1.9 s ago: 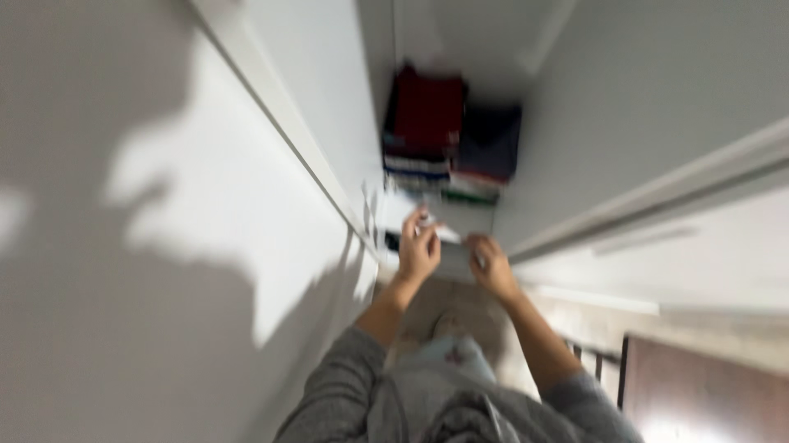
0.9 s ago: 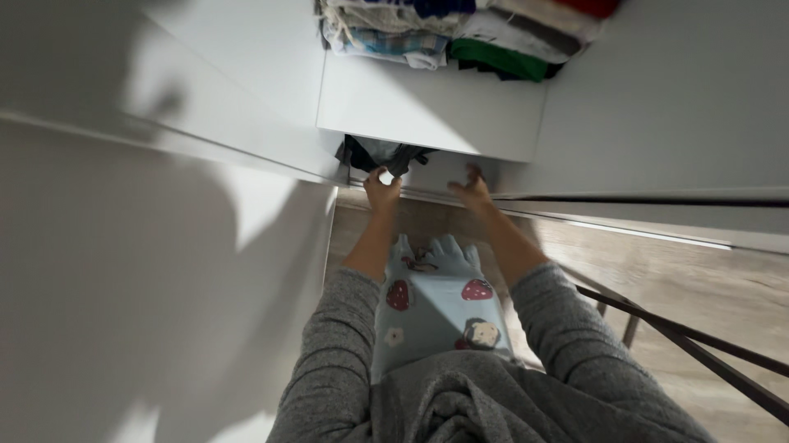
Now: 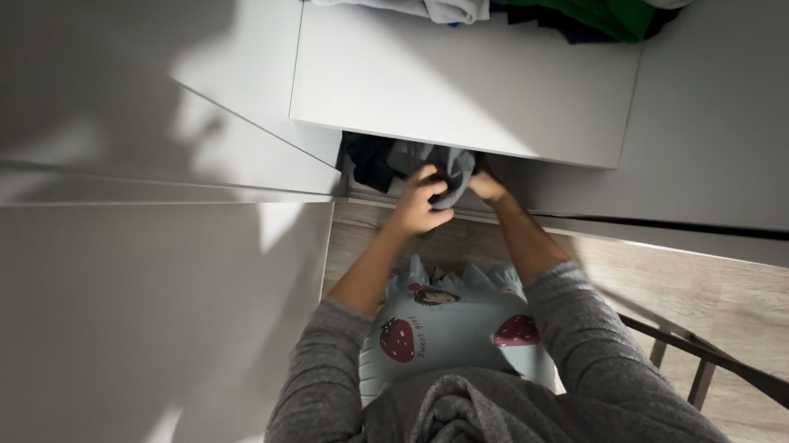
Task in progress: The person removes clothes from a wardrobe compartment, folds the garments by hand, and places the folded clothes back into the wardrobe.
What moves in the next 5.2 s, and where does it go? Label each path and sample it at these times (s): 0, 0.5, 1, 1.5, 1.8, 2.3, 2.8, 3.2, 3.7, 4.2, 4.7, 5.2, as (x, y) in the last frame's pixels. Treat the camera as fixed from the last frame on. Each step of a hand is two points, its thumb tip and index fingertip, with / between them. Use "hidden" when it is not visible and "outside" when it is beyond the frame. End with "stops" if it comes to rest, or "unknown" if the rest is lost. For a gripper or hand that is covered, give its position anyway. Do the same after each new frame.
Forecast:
bundle of gray and black clothes: (413, 170) (395, 188) (381, 201) (384, 263) (400, 408) outside hidden outside outside outside hidden hidden
black jacket with red stripe: hidden hidden hidden hidden hidden hidden (781, 387) (781, 387) (781, 387) (781, 387) (579, 285) (543, 260)
left hand: (449, 209)/(446, 186) (405, 167)/(392, 145) (357, 145)/(338, 130) (367, 257)/(352, 231) (381, 400)/(355, 381) outside unknown
right hand: (451, 178)/(453, 157) (445, 120)/(463, 97) (463, 122)/(478, 111) (433, 260)/(432, 241) (454, 417)/(451, 399) outside outside outside outside (603, 375)/(657, 322) (548, 166)/(610, 135) (570, 135)/(587, 123)

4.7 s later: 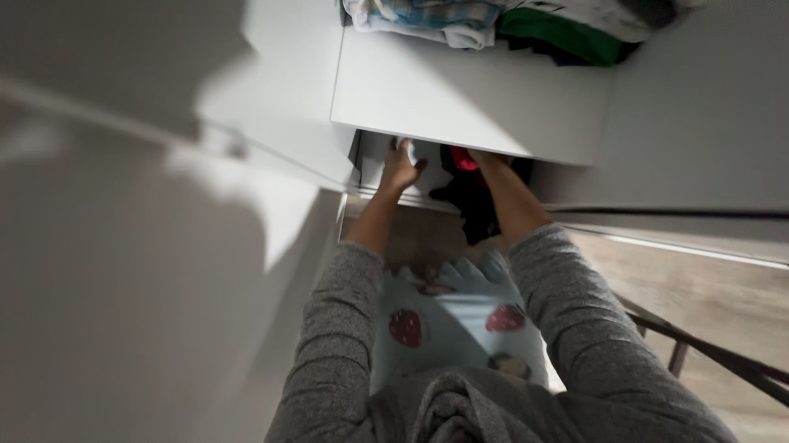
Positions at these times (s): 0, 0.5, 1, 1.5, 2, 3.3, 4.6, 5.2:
black jacket with red stripe: (475, 191) (464, 194) (466, 168) (459, 169) (462, 177) (457, 173) (424, 213) (425, 217)
black zip hoodie: hidden hidden hidden hidden hidden hidden (403, 178) (443, 189)
gray knit sweater: hidden hidden hidden hidden hidden hidden (468, 185) (483, 200)
left hand: (426, 158)/(411, 135) (397, 106)/(384, 89) (411, 106)/(399, 93) (418, 134)/(376, 132) (439, 195)/(421, 144) (430, 206)/(422, 178) (408, 207)/(387, 177) (397, 148)/(386, 140)
right hand: (459, 114)/(506, 93) (487, 102)/(505, 98) (479, 105)/(494, 96) (465, 131)/(475, 120) (449, 182)/(449, 159) (517, 87)/(516, 82) (493, 181)/(489, 183) (496, 174)/(481, 174)

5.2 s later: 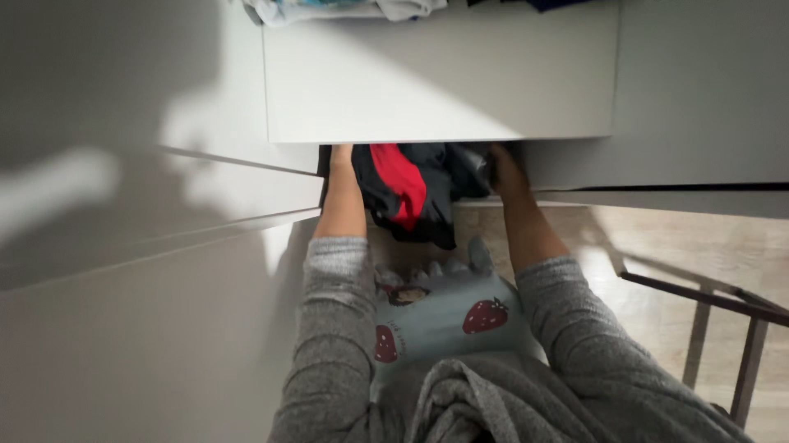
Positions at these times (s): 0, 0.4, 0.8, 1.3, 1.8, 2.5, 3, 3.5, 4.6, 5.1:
black jacket with red stripe: (401, 194) (404, 266) (437, 322) (529, 396) outside outside outside outside outside outside
black zip hoodie: (432, 158) (382, 192) (418, 233) (546, 264) hidden outside hidden hidden hidden hidden
gray knit sweater: (472, 169) (487, 225) (540, 286) (783, 386) hidden outside outside stops
left hand: (374, 115)/(363, 106) (353, 226)/(360, 222) (399, 283)/(400, 281) (482, 351)/(479, 322) outside outside outside outside outside outside
right hand: (492, 135)/(476, 136) (490, 248)/(480, 222) (526, 316)/(519, 291) (686, 410)/(672, 370) outside outside unknown

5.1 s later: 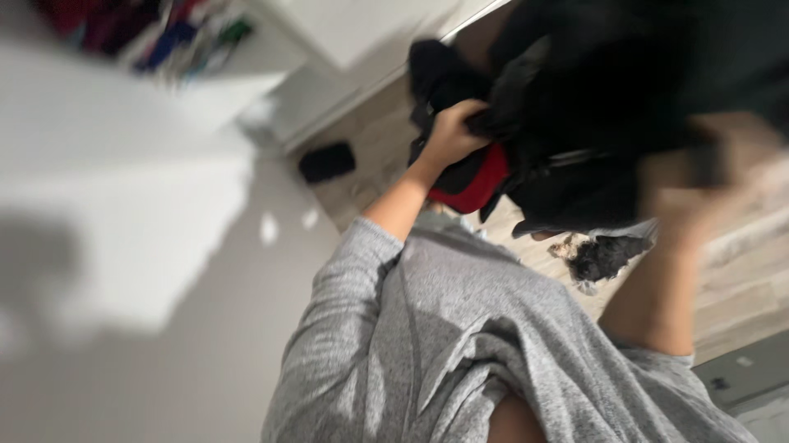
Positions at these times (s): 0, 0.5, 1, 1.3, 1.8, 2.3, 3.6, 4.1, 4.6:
black jacket with red stripe: (466, 160) (462, 153) (711, 117) (677, 121) (683, 116) (741, 146) (493, 92) (510, 90) (534, 49)
black zip hoodie: (629, 98) (659, 94) (689, 37) outside stops
left hand: (491, 137)/(488, 112) (458, 150)/(453, 115) outside (623, 57)/(642, 3) (579, 53)/(581, 35) (598, 135)/(631, 89) outside unknown
right hand: (641, 176)/(672, 144) (564, 172)/(597, 132) (755, 172)/outside (736, 138)/(783, 121) (705, 110)/outside outside (500, 73)/(509, 31) (570, 10)/outside outside

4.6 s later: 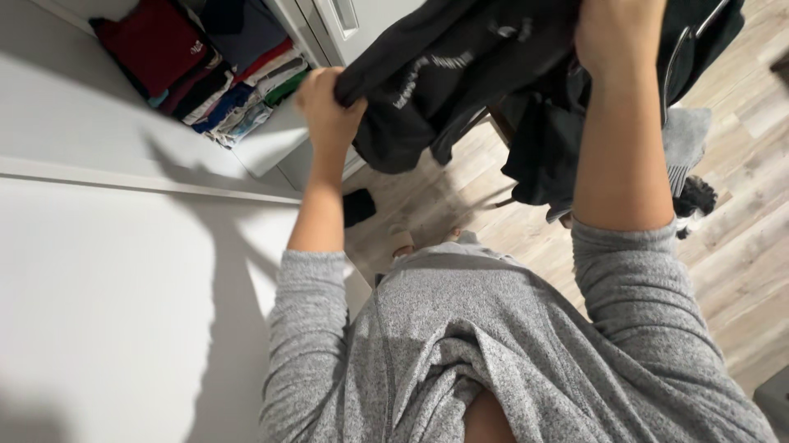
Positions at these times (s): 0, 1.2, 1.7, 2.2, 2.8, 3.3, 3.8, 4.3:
black jacket with red stripe: (450, 74) (520, 104) (510, 105) (498, 93) (505, 109) (442, 143) (445, 139) (420, 193)
left hand: (361, 98)/(352, 77) (430, 162)/(433, 131) (382, 170)/(373, 169) (359, 170)/(337, 149) (332, 147)/(332, 133) (311, 130)/(308, 127) (301, 147)/(306, 133) (407, 173)/(407, 168)
right hand: (603, 6)/(595, 2) (579, 86)/(572, 52) (648, 8)/outside outside (660, 48)/(668, 45) (598, 93)/(598, 77) (579, 83)/(575, 82) (432, 170)/(416, 131)

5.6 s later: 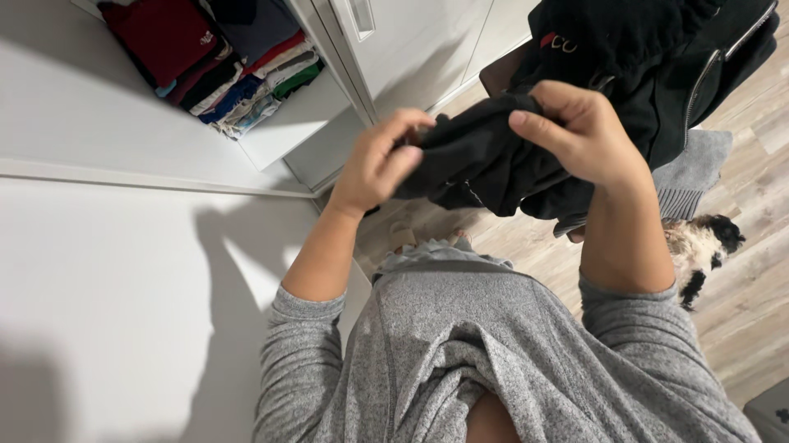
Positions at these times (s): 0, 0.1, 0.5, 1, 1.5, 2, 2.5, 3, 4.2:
black jacket with red stripe: (469, 154) (471, 158) (429, 147) (419, 125) (435, 87) (432, 198) (447, 125) (498, 110) (497, 103)
left hand: (412, 154)/(422, 129) (433, 160)/(431, 139) (322, 123)/(313, 107) (335, 93)/(343, 83) (443, 131)/(440, 102) (395, 159)/(408, 151) (440, 175)/(425, 170) (457, 165)/(447, 148) (487, 192)/(475, 173)
right hand: (514, 124)/(532, 131) (519, 118)/(524, 114) (576, 94)/(561, 95) (537, 62)/(508, 56) (458, 128)/(448, 93) (463, 163)/(447, 147) (485, 77)/(475, 77) (584, 70)/(559, 73) (571, 46)/(554, 52)

